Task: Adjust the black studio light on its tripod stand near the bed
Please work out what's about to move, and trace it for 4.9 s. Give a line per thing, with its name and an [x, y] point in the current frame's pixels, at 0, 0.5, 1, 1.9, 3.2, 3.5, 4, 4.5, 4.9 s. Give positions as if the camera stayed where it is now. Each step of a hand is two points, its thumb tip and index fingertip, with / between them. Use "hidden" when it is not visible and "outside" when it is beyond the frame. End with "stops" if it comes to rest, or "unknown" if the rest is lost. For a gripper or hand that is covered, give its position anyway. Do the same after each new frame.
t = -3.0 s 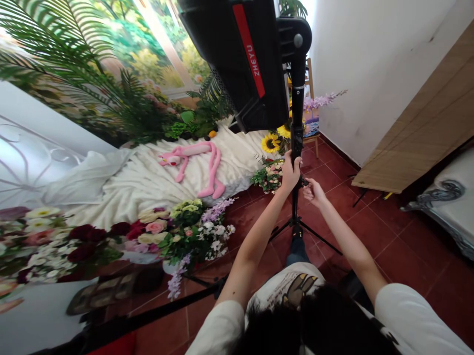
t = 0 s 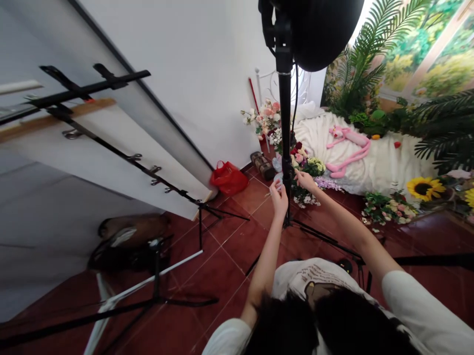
black studio light with round reflector on tripod stand: [286, 148] [285, 150] [284, 150] [284, 150] [282, 140] stops
left hand: [283, 185]/[281, 180] [286, 173]/[287, 170] [285, 173]/[285, 170] [285, 174]/[283, 169] [287, 163]/[282, 158] [287, 158]/[284, 154] stops
right hand: [294, 168]/[296, 180] [287, 168]/[293, 175] [291, 171]/[289, 172] unknown

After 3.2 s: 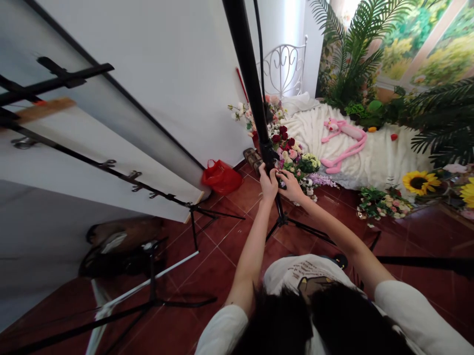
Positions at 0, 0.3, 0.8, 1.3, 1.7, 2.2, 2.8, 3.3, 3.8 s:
left hand: [272, 169]/[268, 161] [271, 164]/[269, 158] [271, 164]/[269, 159] [271, 165]/[268, 159] [271, 165]/[269, 160] [271, 165]/[269, 159] [270, 175]/[275, 172] [280, 174]/[275, 171] [280, 183]/[272, 177]
right hand: [277, 188]/[274, 177] [275, 188]/[274, 176] [278, 174]/[278, 170] [280, 171]/[279, 171] [278, 170]/[283, 172] [275, 171]/[278, 169] [282, 170]/[277, 176] [277, 169]/[277, 174] [308, 210]/[304, 208]

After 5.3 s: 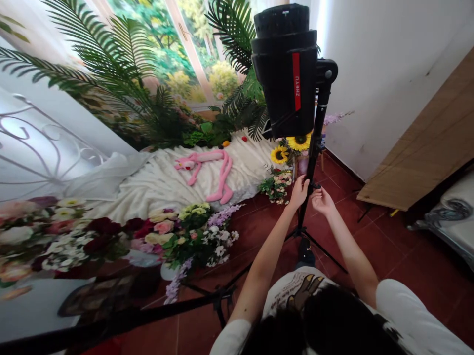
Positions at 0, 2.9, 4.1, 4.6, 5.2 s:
black studio light with red stripe on tripod stand: [315, 146] [312, 164] stops
left hand: [308, 180]/[307, 176] [318, 181]/[312, 170] [315, 177]/[311, 173] stops
right hand: [316, 187]/[320, 190] [300, 175]/[308, 162] [319, 184]/[320, 184] [317, 188]/[321, 186] [317, 188]/[316, 185]

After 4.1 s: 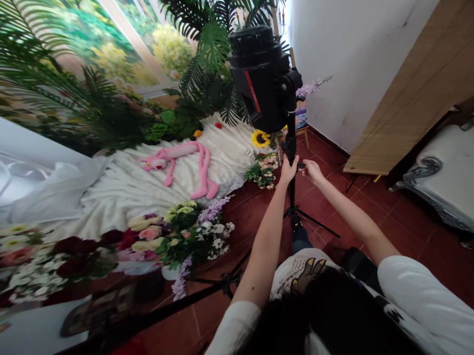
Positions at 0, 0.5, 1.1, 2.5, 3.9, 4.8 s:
black studio light with red stripe on tripod stand: [291, 138] [292, 137] [292, 136] [274, 196] stops
black studio light with round reflector on tripod stand: [118, 328] [118, 328] [118, 328] [118, 328] outside outside
left hand: [298, 155]/[293, 151] [298, 154]/[292, 148] [298, 154]/[294, 150] [171, 302]/[169, 308] outside/[81, 337] outside/[82, 335]
right hand: [303, 161]/[303, 162] [301, 165]/[305, 163] [301, 165]/[300, 162] [223, 222]/[229, 220] [97, 319]/[92, 324] [66, 336]/[74, 325]

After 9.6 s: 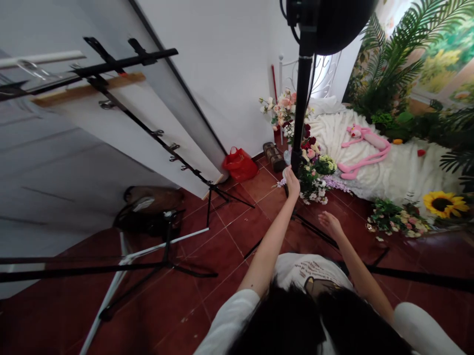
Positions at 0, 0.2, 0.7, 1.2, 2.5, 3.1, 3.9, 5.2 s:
black studio light with red stripe on tripod stand: [448, 281] [448, 281] [448, 281] outside outside outside outside outside
black studio light with round reflector on tripod stand: hidden [300, 158] [353, 192] stops
right hand: [323, 211]/[324, 213] [343, 228]/[345, 233] [404, 274]/[404, 282] outside/[471, 328] outside [458, 283]/outside outside outside

